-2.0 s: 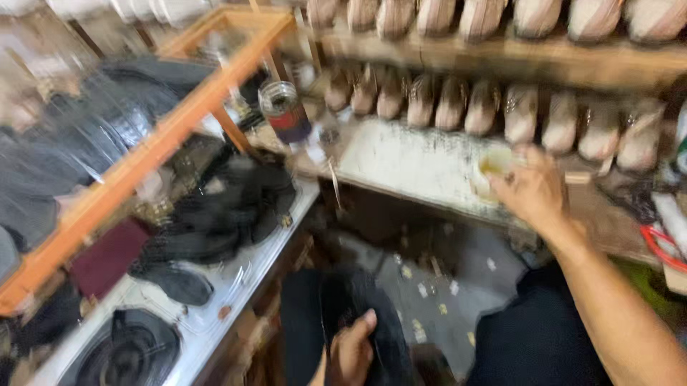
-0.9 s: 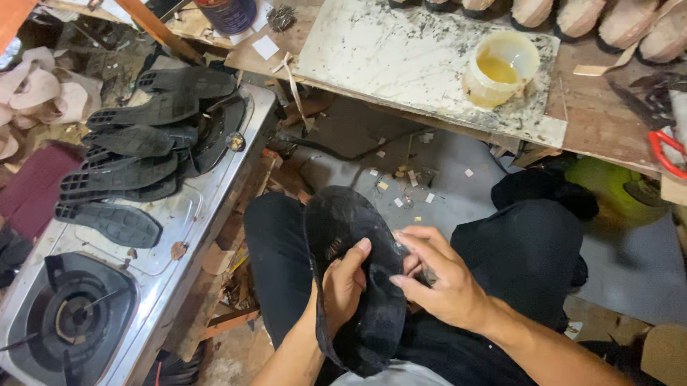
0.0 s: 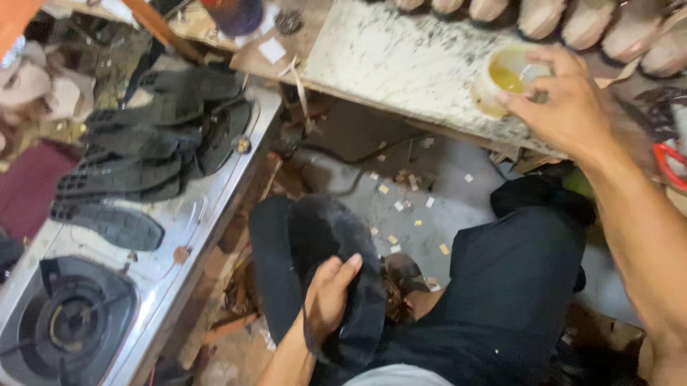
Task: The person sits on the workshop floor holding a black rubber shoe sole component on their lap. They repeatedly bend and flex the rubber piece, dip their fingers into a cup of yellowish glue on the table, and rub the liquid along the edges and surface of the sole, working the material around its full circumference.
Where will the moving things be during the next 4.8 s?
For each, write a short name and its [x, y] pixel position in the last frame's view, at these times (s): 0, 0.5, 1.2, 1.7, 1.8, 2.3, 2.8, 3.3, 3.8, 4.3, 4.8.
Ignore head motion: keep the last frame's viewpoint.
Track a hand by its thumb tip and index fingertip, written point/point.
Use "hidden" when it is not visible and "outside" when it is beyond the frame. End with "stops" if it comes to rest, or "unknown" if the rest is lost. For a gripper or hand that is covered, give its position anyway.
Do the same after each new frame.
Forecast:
black shoe upper: [337, 279] [356, 282] [342, 272] [347, 262] [352, 256] [372, 279] [309, 311] [317, 281] [338, 276] [343, 276] [350, 290]
left hand: [356, 259]/[350, 280] [382, 265]/[399, 277] [382, 269]/[393, 272] [385, 267]/[400, 263] [383, 265]/[398, 259] [388, 261]/[389, 259] [358, 283]/[367, 292] [353, 268]/[365, 265] [366, 260]/[376, 258] [365, 265]/[375, 251] [376, 267]/[385, 253]
right hand: [499, 107]/[519, 106] [418, 273]/[402, 252] [417, 291]/[413, 264] [415, 298]/[399, 283] [421, 298]/[402, 290] [405, 301]/[412, 249] [491, 144]/[504, 117] [490, 143]/[501, 144] [409, 302]/[387, 293] [415, 285]/[394, 288] [416, 278]/[393, 284]

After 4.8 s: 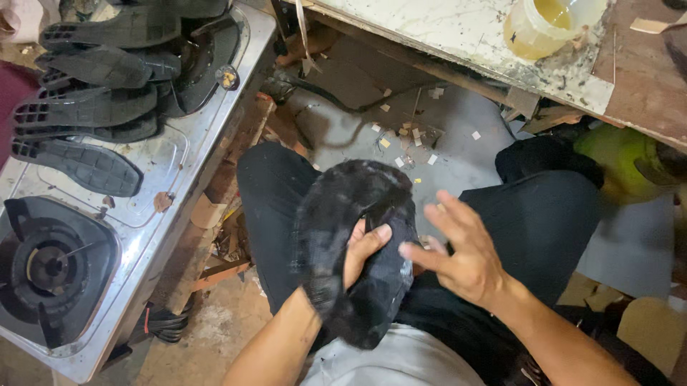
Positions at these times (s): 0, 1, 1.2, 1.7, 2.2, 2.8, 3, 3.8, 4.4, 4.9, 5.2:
black shoe upper: [355, 249] [243, 230] [283, 214] [491, 320] [416, 376] [415, 368] [419, 362] [412, 356] [419, 359] stops
left hand: [386, 224]/[397, 210] [393, 270]/[407, 251] [405, 281]/[418, 263] [380, 228]/[375, 226] [377, 248]/[374, 246] [373, 252]/[371, 244] [382, 257]/[383, 249] [385, 262]/[385, 251] [373, 259]/[375, 250] [379, 265]/[384, 255] [370, 262]/[382, 258]
right hand: [428, 239]/[404, 244] [400, 332]/[451, 260] [450, 341]/[514, 279] outside outside outside outside [460, 359]/[496, 359] outside outside outside

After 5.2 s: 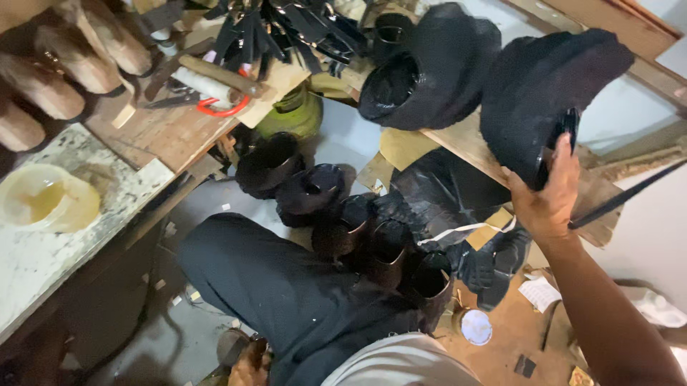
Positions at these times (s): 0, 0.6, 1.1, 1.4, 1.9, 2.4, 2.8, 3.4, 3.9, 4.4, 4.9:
black shoe upper: [419, 88] [338, 224] [338, 224] [338, 224] [338, 224] [338, 224] [338, 224] [338, 224] [245, 261] outside outside
black shoe upper: [547, 99] [367, 176] [367, 176] [367, 176] [367, 176] [367, 176] [367, 176] [367, 176] [367, 176] [334, 135] [339, 138]
stack of black shoe uppers: [459, 38] [459, 38] [438, 73] [330, 150] outside [7, 261] stops
left hand: [266, 341]/[269, 324] [267, 348]/[270, 331] [269, 344]/[265, 332] [274, 328]/[268, 316] [256, 336]/[246, 331] [237, 326]/[232, 320] [234, 337]/[238, 325] [247, 333]/[242, 324] [258, 301]/[253, 274] [176, 385]/[158, 359] outside
right hand: [508, 173]/[565, 139] [421, 187]/[429, 154] [403, 101]/[429, 36] [349, 191]/[329, 119] outside [202, 227]/[182, 205] [341, 209]/[340, 194] [328, 182]/[319, 164] [283, 210]/[280, 172] [316, 151]/[321, 124] [336, 133]/[338, 112]

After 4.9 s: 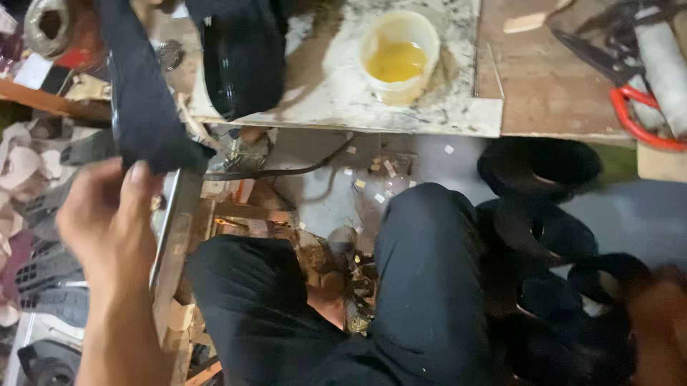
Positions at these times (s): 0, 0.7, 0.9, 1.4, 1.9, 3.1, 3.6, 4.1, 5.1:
black shoe upper: [145, 91] [207, 37] stops
black shoe upper: [612, 284] [660, 294] [577, 246] [366, 308] [328, 329] [333, 365] [345, 359] [297, 330] [316, 338]
left hand: [140, 170]/[135, 171] [171, 204]/[162, 177] [261, 309]/[244, 246] [240, 317]/[253, 307] [245, 347]/[253, 329] [232, 370]/[240, 354] [229, 369]/[244, 359] [214, 338]/[223, 322] [204, 335]/[224, 322]
right hand: [619, 279]/[666, 265] [655, 307]/outside [533, 351]/[563, 322] outside/[243, 342] [306, 137]/[325, 81] outside outside [285, 203]/[288, 168] [249, 382]/[225, 352]

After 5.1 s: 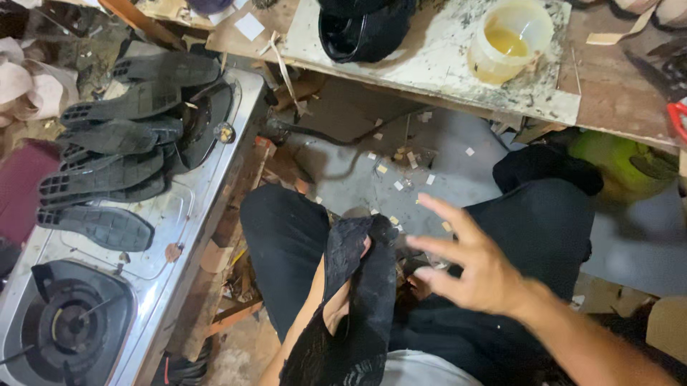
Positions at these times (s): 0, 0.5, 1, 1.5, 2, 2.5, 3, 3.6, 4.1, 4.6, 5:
black shoe upper: [349, 300] [361, 314] [355, 319] [356, 319] [354, 301] [326, 310] [324, 309] [342, 315] [351, 317] [352, 297] [342, 305]
left hand: [365, 239]/[371, 234] [368, 253]/[374, 243] [374, 252]/[377, 247] [359, 257]/[369, 247] [355, 258]/[361, 250] [338, 271]/[350, 265] [326, 263]/[338, 253] [362, 259]/[380, 260] [368, 264]/[386, 257] [365, 269]/[379, 278] [369, 276]/[366, 296]
right hand: [423, 278]/[411, 247] [427, 295]/[404, 284] [409, 279]/[402, 255] [416, 271]/[398, 264] [389, 288]/[385, 240] [473, 78]/[499, 41] [495, 58]/[518, 59] [420, 280]/[396, 270] [421, 277]/[399, 271] [405, 283]/[401, 253] [401, 284]/[385, 268]

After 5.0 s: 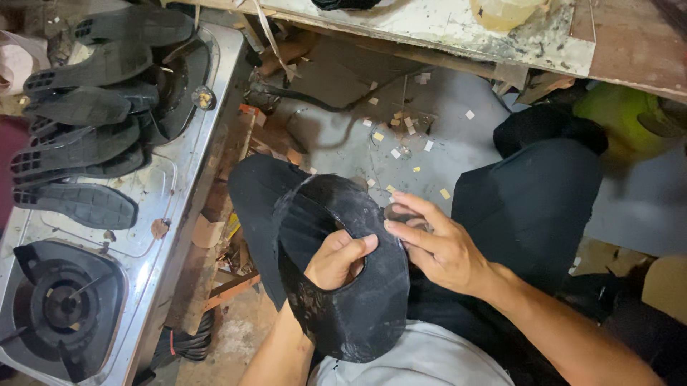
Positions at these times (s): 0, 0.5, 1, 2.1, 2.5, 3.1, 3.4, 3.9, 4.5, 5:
black shoe upper: [343, 268] [348, 265] [335, 252] [315, 269] [323, 265] [331, 259] [341, 275] [324, 262] [311, 257] [312, 268]
left hand: [371, 238]/[368, 258] [369, 231]/[356, 261] [357, 209]/[370, 229] [358, 238]/[371, 239] [360, 240]/[370, 255] [375, 241]/[390, 240] [389, 258]/[400, 251] [374, 245]/[389, 237] [351, 226]/[368, 221] [354, 237]/[373, 231]
right hand: [405, 244]/[387, 228] [414, 246]/[396, 238] [418, 239]/[403, 231] [453, 118]/[459, 84] [471, 27]/outside [434, 227]/[414, 222] [421, 239]/[403, 240] [422, 242]/[412, 242] [421, 241]/[410, 240] [425, 229]/[410, 219]

